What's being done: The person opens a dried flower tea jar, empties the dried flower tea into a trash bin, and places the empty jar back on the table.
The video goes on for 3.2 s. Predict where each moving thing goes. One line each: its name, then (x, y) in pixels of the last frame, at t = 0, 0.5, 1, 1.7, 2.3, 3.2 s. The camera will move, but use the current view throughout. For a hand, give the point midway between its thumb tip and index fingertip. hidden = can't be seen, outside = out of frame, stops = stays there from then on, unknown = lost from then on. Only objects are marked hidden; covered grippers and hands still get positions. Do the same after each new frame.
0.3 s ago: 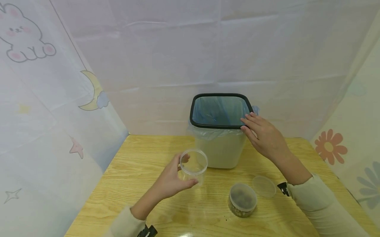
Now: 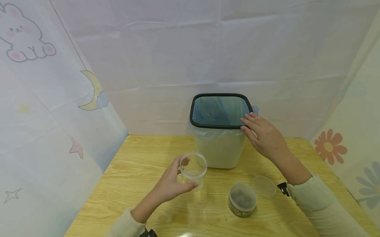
empty clear plastic jar: (192, 172) (192, 176) (192, 181) (189, 184) (186, 181) (185, 180)
left hand: (197, 171) (196, 175) (195, 181) (192, 184) (189, 182) (187, 180)

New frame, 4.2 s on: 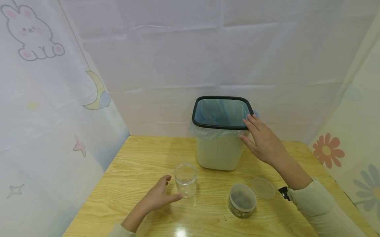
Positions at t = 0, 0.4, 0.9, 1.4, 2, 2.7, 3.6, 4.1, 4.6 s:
left hand: (179, 187) (178, 191) (180, 198) (184, 202) (194, 205) (211, 201) (233, 192) (247, 195) (259, 203)
right hand: (246, 129) (247, 131) (251, 138) (254, 149) (257, 162) (255, 175) (255, 191) (254, 196) (250, 199)

